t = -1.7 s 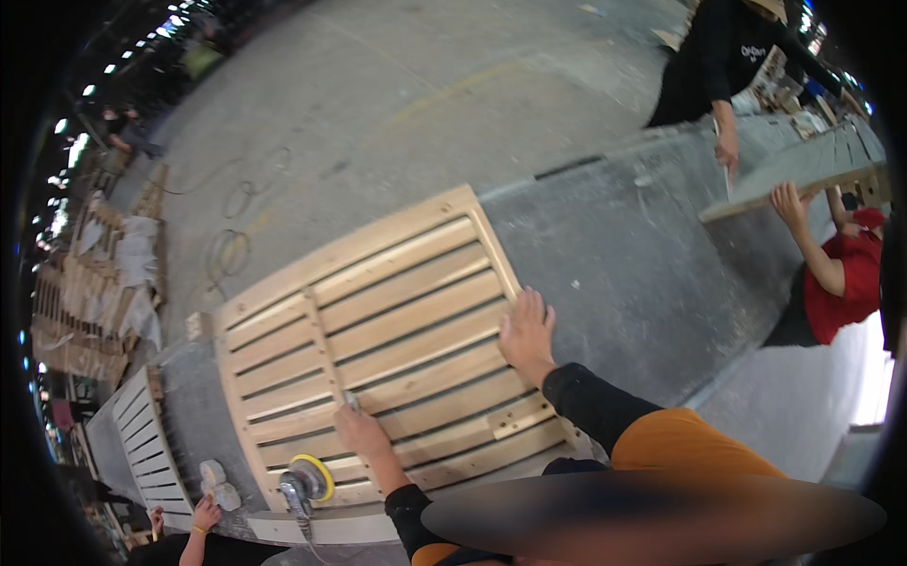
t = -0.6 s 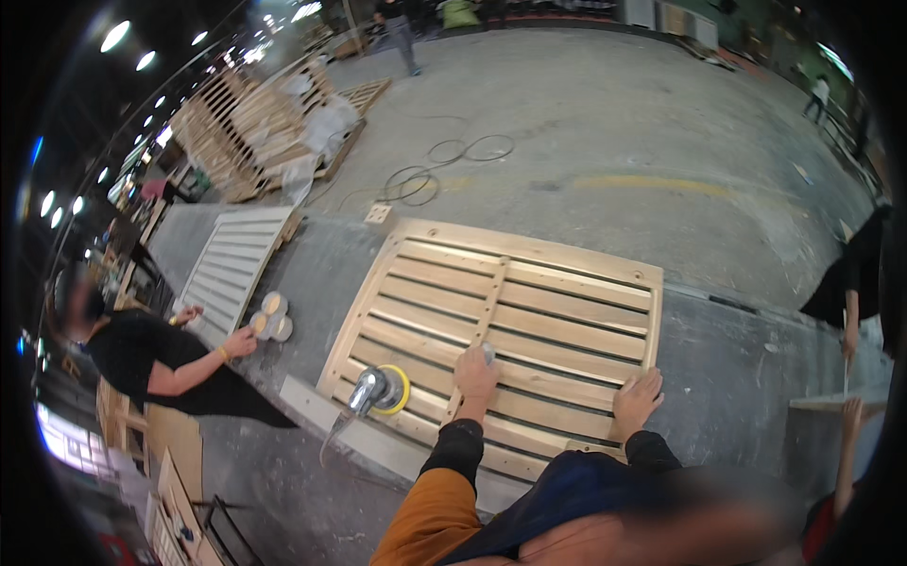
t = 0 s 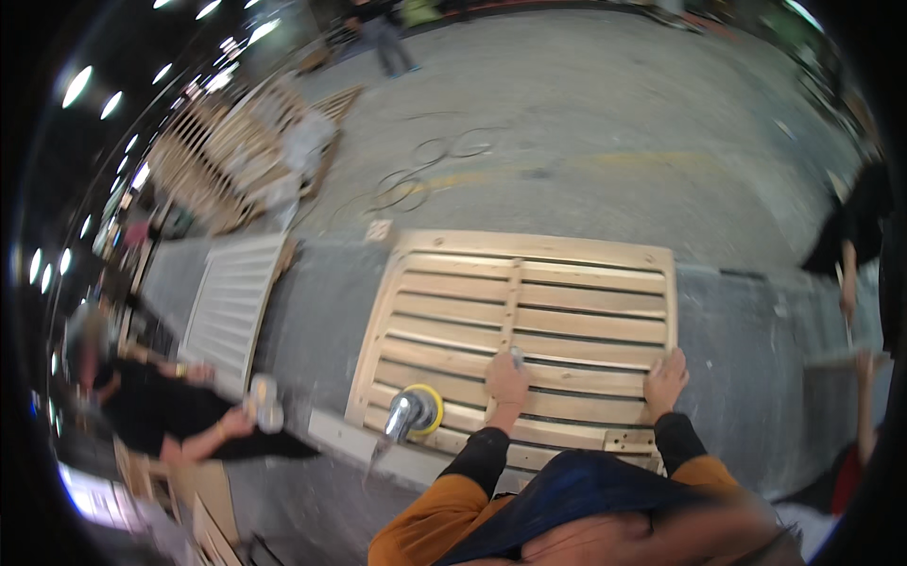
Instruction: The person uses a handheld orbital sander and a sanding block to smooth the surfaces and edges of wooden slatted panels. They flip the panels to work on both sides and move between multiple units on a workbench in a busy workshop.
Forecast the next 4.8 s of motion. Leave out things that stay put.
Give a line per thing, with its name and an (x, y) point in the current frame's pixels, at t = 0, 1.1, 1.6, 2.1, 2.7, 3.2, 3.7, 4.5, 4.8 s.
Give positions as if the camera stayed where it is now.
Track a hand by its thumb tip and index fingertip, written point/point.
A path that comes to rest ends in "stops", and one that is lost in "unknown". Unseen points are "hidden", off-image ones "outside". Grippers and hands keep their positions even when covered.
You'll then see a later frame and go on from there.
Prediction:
small white sanding pad: (516, 359) hidden (483, 211) (532, 439) hidden hidden (269, 160) hidden hidden
left hand: (519, 362)/(509, 359) (389, 89)/(346, 65) (489, 202)/(467, 188) (537, 438)/(521, 421) (339, 252)/(273, 188) (260, 157)/(237, 129) (256, 186)/(246, 163) unknown
right hand: (659, 364)/(676, 349) (665, 365)/(681, 351) (669, 362)/(684, 350) (665, 341)/(682, 330) (600, 501)/(603, 477) (604, 440)/(608, 436) (604, 454)/(611, 446) (578, 443)/(587, 440) (589, 460)/(595, 443)

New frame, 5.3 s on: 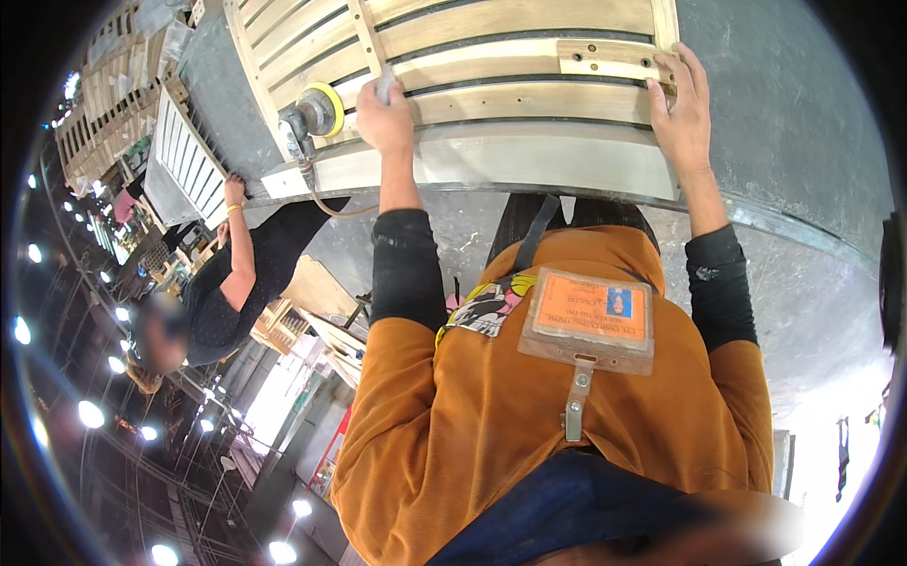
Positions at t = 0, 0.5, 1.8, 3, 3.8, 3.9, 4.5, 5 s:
orbital sander with yellow pad: (312, 115) (312, 115) (475, 41) (415, 48) (440, 43) (438, 51) (448, 49) (423, 76)
small white sanding pad: (385, 85) (522, 91) hidden (657, 78) (657, 80) (659, 80) (672, 71) (672, 64)
left hand: (387, 86)/(371, 86) (503, 71)/(505, 54) (490, 57)/(503, 19) (435, 51)/(393, 17) (469, 40)/(413, 11) (465, 53)/(410, 26) (493, 37)/(438, 10) (455, 52)/(399, 38)
right hand: (653, 83)/(661, 58) (533, 92)/(523, 66) (673, 104)/(696, 75) (665, 100)/(676, 71) (655, 93)/(664, 66) (657, 94)/(665, 66) (661, 75)/(674, 58) (660, 71)/(676, 52)

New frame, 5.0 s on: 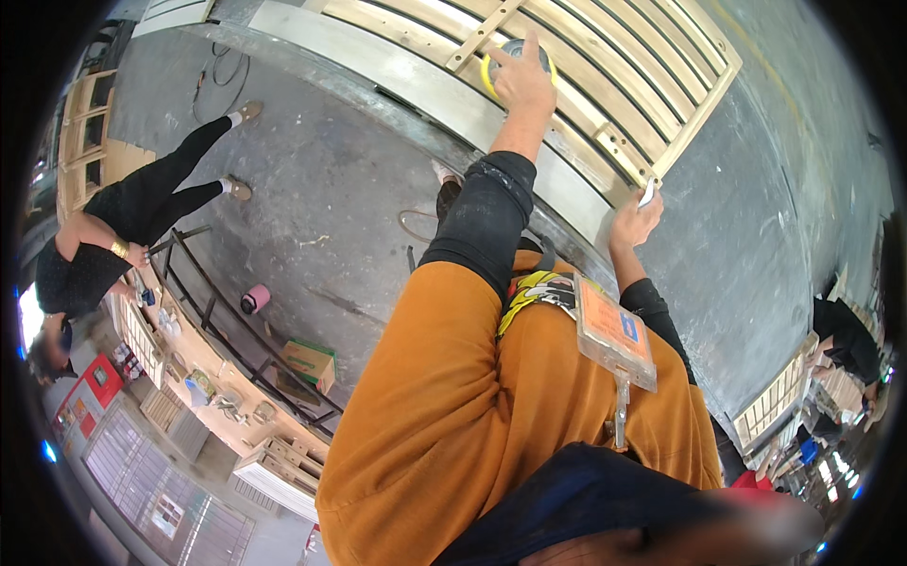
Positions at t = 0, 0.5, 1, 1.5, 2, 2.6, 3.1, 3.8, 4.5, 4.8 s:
orbital sander with yellow pad: (517, 67) (514, 64) (563, 66) (583, 24) (679, 74) (713, 67) (715, 39) outside (655, 27) (704, 25)
small white sanding pad: (648, 192) (647, 192) (635, 198) (627, 201) (621, 199) (615, 196) (612, 199) (609, 199) (619, 200) (611, 199)
left hand: (544, 76)/(532, 33) (541, 74)/(525, 32) (581, 87)/(589, 38) (586, 41)/outside (671, 83)/(708, 76) (713, 78)/(738, 61) (721, 45)/(741, 29) outside (652, 37)/(679, 11) (710, 32)/(728, 12)
right hand: (639, 191)/(654, 188) (638, 189)/(653, 187) (629, 203)/(643, 188) (623, 213)/(639, 194) (619, 211)/(636, 193) (610, 207)/(630, 192) stops

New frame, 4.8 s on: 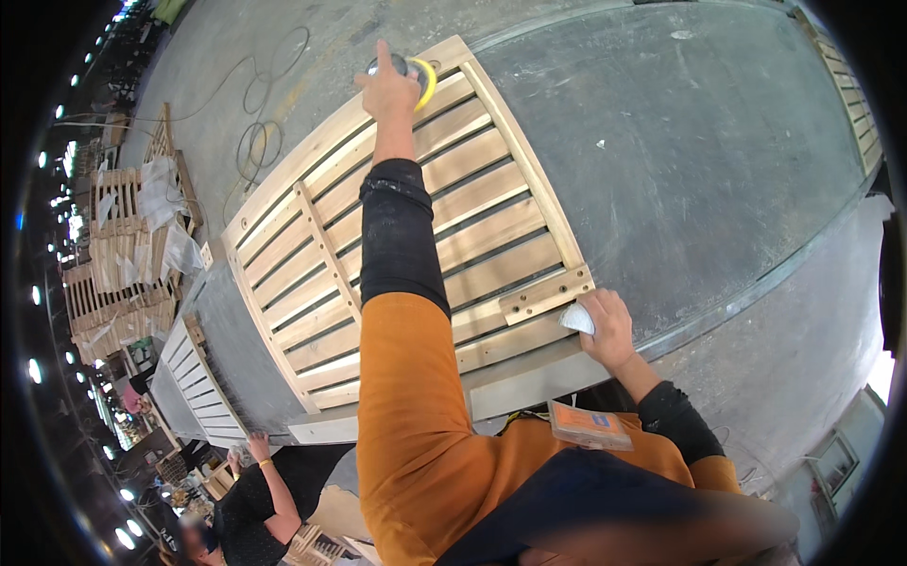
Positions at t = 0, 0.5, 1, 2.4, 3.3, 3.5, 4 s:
orbital sander with yellow pad: (404, 79) (396, 63) (394, 72) (429, 158) (448, 353) (441, 439) (503, 488)
small white sanding pad: (577, 318) (570, 329) (575, 332) (590, 313) (631, 307) (553, 375) (558, 362)
left hand: (414, 74)/(379, 42) (408, 56)/(376, 26) (400, 69)/(370, 40) (450, 153)/(412, 114) (455, 342)/(374, 361) (456, 426)/(389, 461) (514, 470)/(463, 495)
right hand: (587, 323)/(582, 301) (577, 337)/(577, 306) (576, 338)/(577, 311) (598, 315)/(591, 297) (622, 322)/(621, 298) (566, 380)/(542, 359) (573, 358)/(532, 347)

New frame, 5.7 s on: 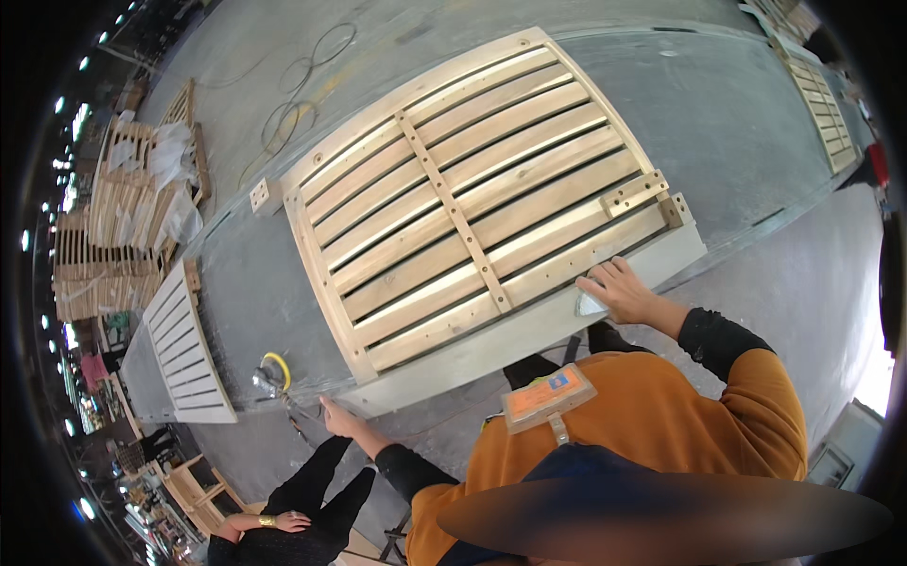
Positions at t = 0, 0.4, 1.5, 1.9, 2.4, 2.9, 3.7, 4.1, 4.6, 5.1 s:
orbital sander with yellow pad: (271, 375) (271, 375) (213, 400) (207, 395) (217, 399) (320, 450) (369, 439) (377, 432) stops
small white sanding pad: (590, 303) (591, 296) (371, 384) (388, 369) (384, 364) (407, 407) (417, 399) stops
slatted wooden panel with grey post: (456, 212) (464, 196) (404, 239) (419, 222) (424, 217) (448, 256) stops
left hand: (322, 395)/(332, 400) (335, 373)/(337, 368) (232, 383)/(216, 390) (217, 389)/(203, 395) (233, 392)/(219, 394) (351, 437)/(329, 426) (387, 425)/(364, 404) (399, 425)/(376, 405) (392, 418)/(370, 396) (391, 415)/(366, 396)
right hand: (604, 303)/(578, 284) (604, 300)/(579, 274) (380, 394)/(362, 370) (395, 372)/(376, 349) (392, 370)/(373, 349) (416, 416)/(394, 391) (425, 403)/(399, 388) (432, 409)/(404, 392) stops

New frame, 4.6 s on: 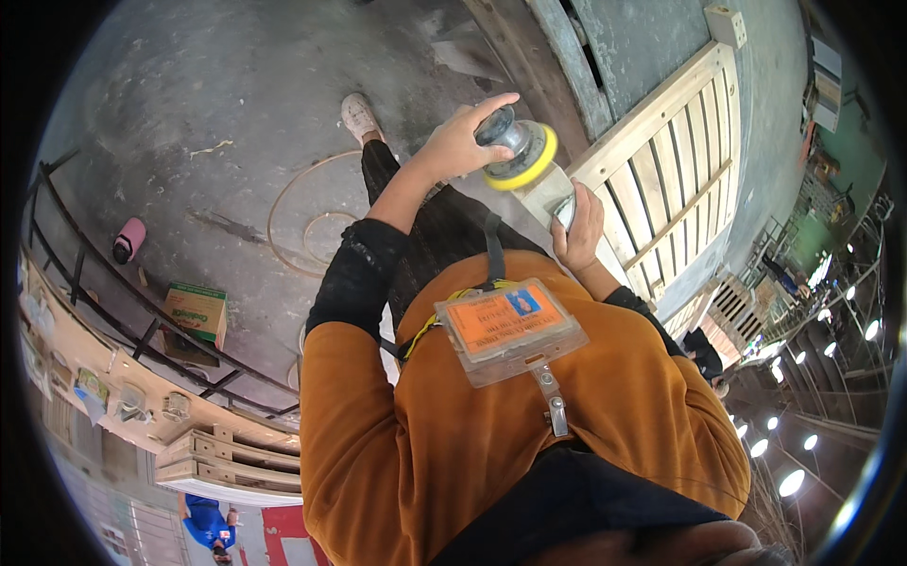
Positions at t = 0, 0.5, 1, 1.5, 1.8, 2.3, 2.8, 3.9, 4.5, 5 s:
orbital sander with yellow pad: (513, 146) (512, 150) (490, 167) (479, 183) (486, 169) (476, 192) (484, 144) (347, 181) (433, 222) (483, 252)
small white sanding pad: (564, 211) (565, 210) (563, 212) (559, 213) (557, 215) (552, 218) (550, 225) (472, 236) (486, 314) (480, 340)
slatted wooden panel with grey post: (672, 184) (672, 189) (674, 188) (677, 190) (673, 187) (679, 203) (681, 198) (660, 227) (609, 286) (564, 268)
left hand: (505, 161)/(513, 104) (512, 159)/(519, 100) (489, 174)/(493, 117) (473, 191)/(480, 131) (486, 177)/(491, 119) (472, 204)/(478, 139) (477, 152)/(497, 85) (350, 190)/(289, 178) (429, 237)/(393, 199) (480, 269)/(470, 228)
right hand: (555, 220)/(577, 182) (555, 218)/(578, 180) (554, 219)/(576, 182) (552, 221)/(572, 183) (549, 225)/(570, 185) (545, 231)/(567, 189) (541, 235)/(565, 194) (473, 248)/(496, 213) (483, 319)/(493, 299) (481, 333)/(481, 333)

